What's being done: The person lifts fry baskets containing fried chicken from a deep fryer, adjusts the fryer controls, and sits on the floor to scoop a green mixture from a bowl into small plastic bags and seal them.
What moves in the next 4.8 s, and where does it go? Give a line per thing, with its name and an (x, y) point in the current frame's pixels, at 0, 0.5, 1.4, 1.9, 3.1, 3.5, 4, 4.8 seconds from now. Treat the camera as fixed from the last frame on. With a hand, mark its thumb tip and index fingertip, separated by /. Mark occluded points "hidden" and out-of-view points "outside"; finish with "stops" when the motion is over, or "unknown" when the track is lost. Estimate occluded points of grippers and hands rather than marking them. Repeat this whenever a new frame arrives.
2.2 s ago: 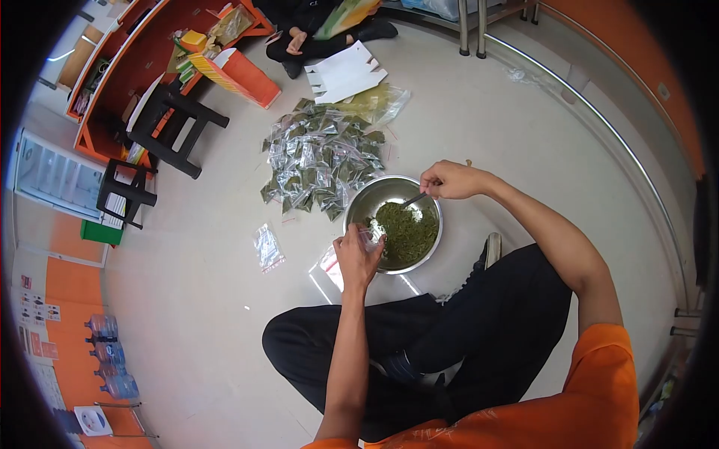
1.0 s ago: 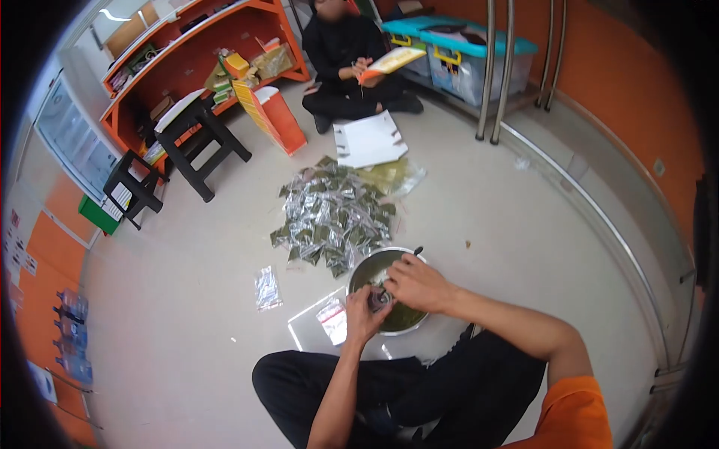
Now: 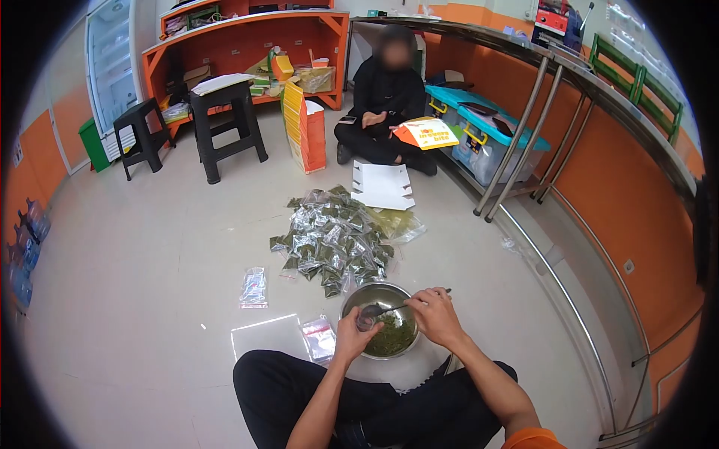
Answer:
metal spoon with dark handle: (399, 306) (397, 324) (368, 333) hidden hidden hidden hidden (436, 312)
small clear zip bag: (367, 319) (358, 321) (361, 322) (376, 329) (384, 329) stops
left hand: (382, 324)/(367, 319) (377, 320)/(362, 317) (379, 320)/(363, 318) (384, 336)/(372, 321) (379, 321)/(379, 318) stops
right hand: (416, 310)/(409, 304) (410, 319)/(408, 314) (401, 328)/(399, 321) (379, 336)/(383, 327) (392, 319)/(392, 317) (394, 314)/(394, 314) (390, 317)/(392, 314) (414, 299)/(410, 293)

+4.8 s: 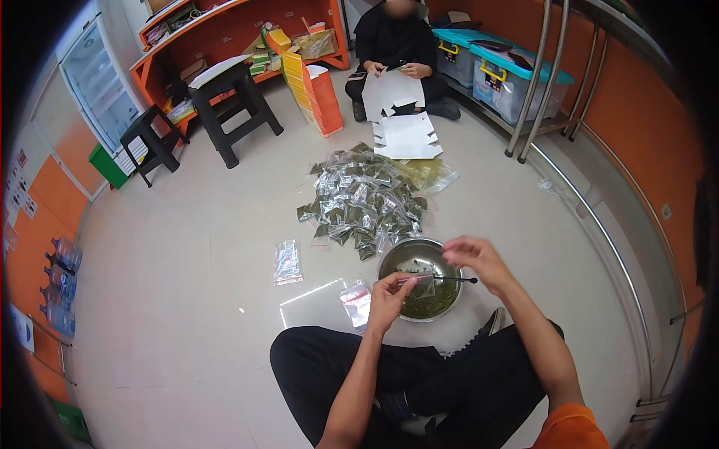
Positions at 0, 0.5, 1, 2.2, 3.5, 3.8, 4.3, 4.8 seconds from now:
metal spoon with dark handle: (447, 278) (447, 278) (447, 278) hidden (409, 302) (415, 298) (425, 293) (433, 287)
left hand: (414, 279)/(417, 277) (419, 283)/(420, 281) (416, 281)/(419, 278) (417, 285)/(419, 283) (365, 276)/(359, 264) (358, 291)/(356, 286) stops
right hand: (449, 255)/(444, 249) (426, 283)/(428, 280) (426, 281)/(429, 279) (428, 285)/(430, 283) (428, 277)/(424, 278) (430, 273)/(427, 275) (433, 270)/(429, 272) (433, 268)/(430, 270)

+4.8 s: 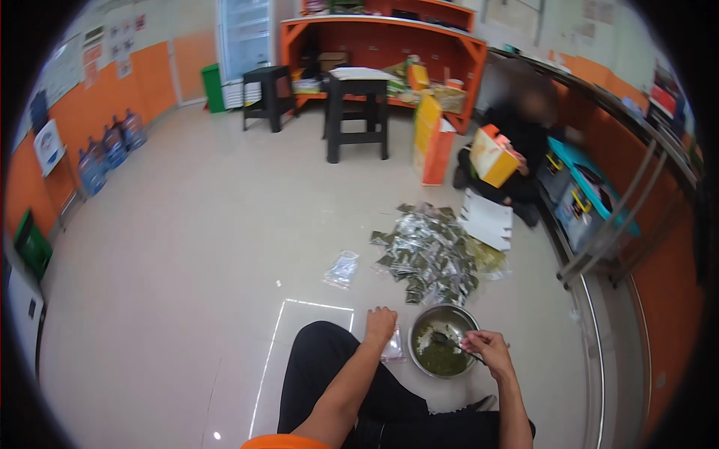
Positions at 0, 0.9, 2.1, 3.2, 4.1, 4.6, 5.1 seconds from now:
small clear zip bag: (391, 340) (385, 343) (423, 373) (436, 369) (429, 362) (432, 362) (436, 364)
left hand: (389, 322)/(389, 321) (391, 330)/(383, 319) (422, 376)/(421, 375) (436, 366)/(434, 368) (429, 359)/(422, 362) (429, 362)/(428, 355) (433, 369)/(435, 353)
right hand: (470, 334)/(465, 335) (460, 375)/(459, 367) (427, 383)/(428, 373) (442, 370)/(441, 365) (438, 370)/(438, 361) (445, 369)/(444, 361) (446, 369)/(442, 363)

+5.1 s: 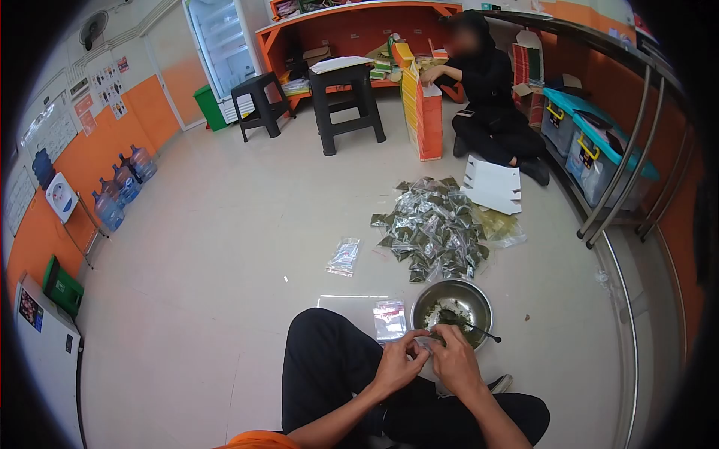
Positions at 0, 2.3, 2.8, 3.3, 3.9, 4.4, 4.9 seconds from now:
metal spoon with dark handle: (473, 327) (473, 327) (473, 327) (473, 327) (465, 321) (470, 297) (474, 314)

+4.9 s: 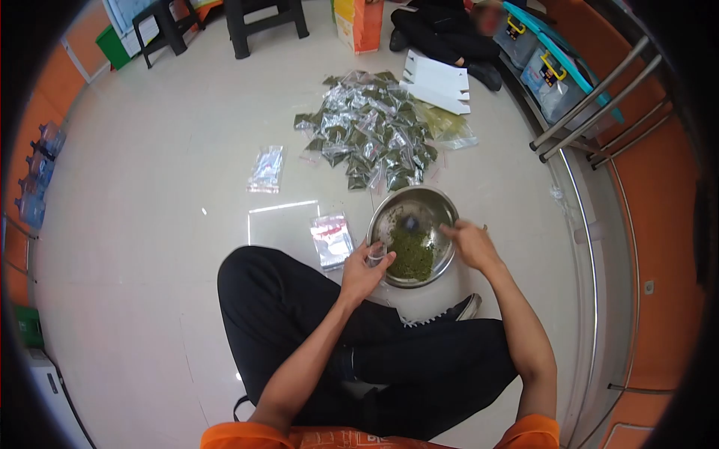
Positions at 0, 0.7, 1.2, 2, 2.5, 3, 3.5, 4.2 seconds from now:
metal spoon with dark handle: (433, 227) (432, 250) (422, 252) (433, 243) (433, 239) (430, 228) (417, 237) (403, 242)
small clear zip bag: (376, 255) (374, 256) (367, 254) (366, 257) (362, 257) (383, 244) (388, 252) (386, 254)
left hand: (393, 254)/(380, 245) (391, 253)/(376, 245) (388, 251)/(375, 247) (385, 253)/(377, 252) (383, 252)/(369, 249) (397, 248)/(385, 233) (401, 258)/(391, 237) (407, 254)/(395, 241)
right hand: (459, 240)/(446, 227) (459, 256)/(449, 251) (450, 256)/(437, 257) (459, 250)/(450, 253) (459, 246)/(450, 247) (467, 234)/(458, 233) (456, 243)/(449, 242) (432, 253)/(429, 234)

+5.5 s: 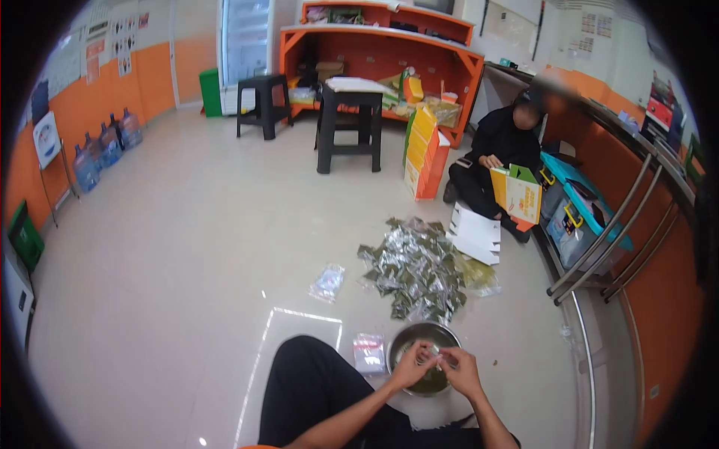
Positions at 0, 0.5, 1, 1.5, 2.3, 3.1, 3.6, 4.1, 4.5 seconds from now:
small clear zip bag: (429, 358) (437, 367) (435, 366) (442, 366) (445, 366) (439, 367) (434, 371) (436, 365) (435, 362)
left hand: (438, 358)/(431, 346) (439, 360)/(439, 355) (439, 362)/(441, 359) (439, 362)/(443, 359) (438, 360)/(440, 358) (438, 360)/(435, 349) stops
right hand: (443, 361)/(444, 352) (446, 359)/(449, 358) (446, 361)/(450, 360) (448, 362)/(451, 362) (457, 364)/(459, 363) (450, 368)/(451, 365) (444, 367)/(445, 365) stops

